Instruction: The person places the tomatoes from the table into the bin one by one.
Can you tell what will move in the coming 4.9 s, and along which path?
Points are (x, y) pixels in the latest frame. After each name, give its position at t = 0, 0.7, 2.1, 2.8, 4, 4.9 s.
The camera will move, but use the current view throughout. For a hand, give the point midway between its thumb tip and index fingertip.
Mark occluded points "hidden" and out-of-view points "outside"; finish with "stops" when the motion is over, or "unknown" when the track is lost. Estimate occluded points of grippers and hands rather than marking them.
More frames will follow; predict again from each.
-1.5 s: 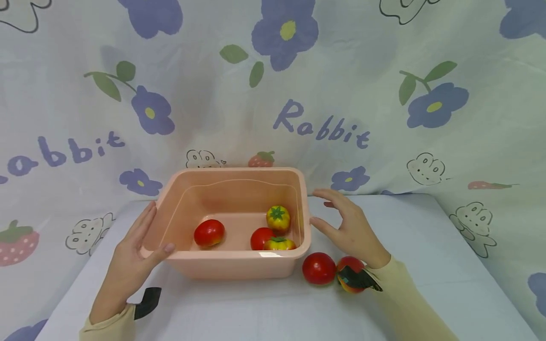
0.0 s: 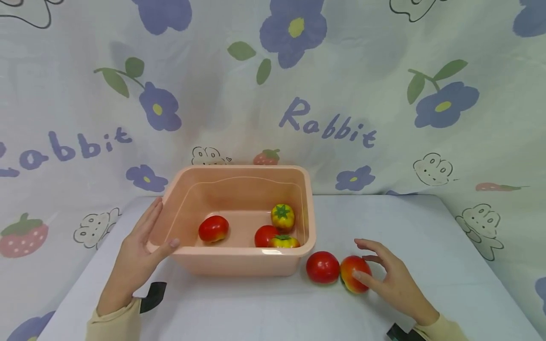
red and yellow tomato: (355, 274) (355, 274) (358, 256) (355, 245) (344, 219) (317, 209)
right hand: (344, 258) (344, 276) (348, 258) (345, 246) (334, 218) (308, 208)

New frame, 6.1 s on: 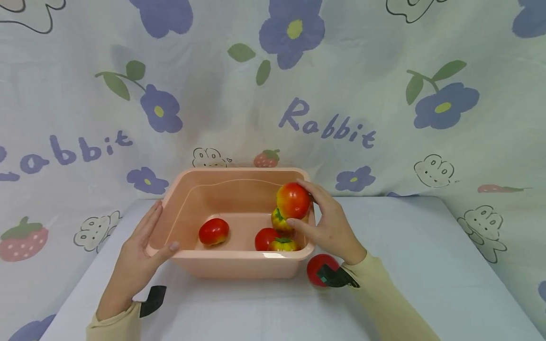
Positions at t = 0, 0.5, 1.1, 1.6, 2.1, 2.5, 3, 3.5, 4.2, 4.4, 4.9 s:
red and yellow tomato: (293, 201) (284, 231) stops
right hand: (282, 202) (290, 203) (312, 214) (320, 232) (320, 247) (320, 252) (315, 258) (310, 266) (309, 270) (309, 269) (312, 263)

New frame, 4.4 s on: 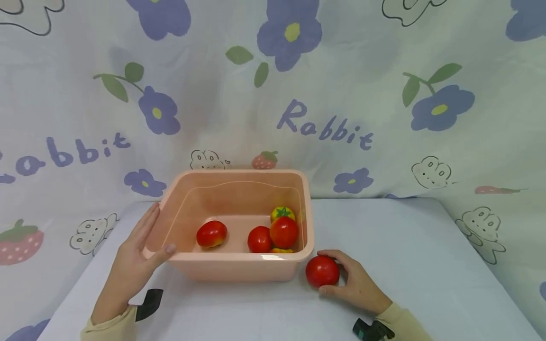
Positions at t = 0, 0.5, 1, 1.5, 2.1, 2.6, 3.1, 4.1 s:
red tomato: (322, 272) (324, 267) (329, 257) (334, 243) (344, 223) (334, 215) (322, 212) (296, 218)
right hand: (308, 271) (311, 266) (315, 257) (322, 242) (334, 220) (325, 212) (312, 210) (284, 216)

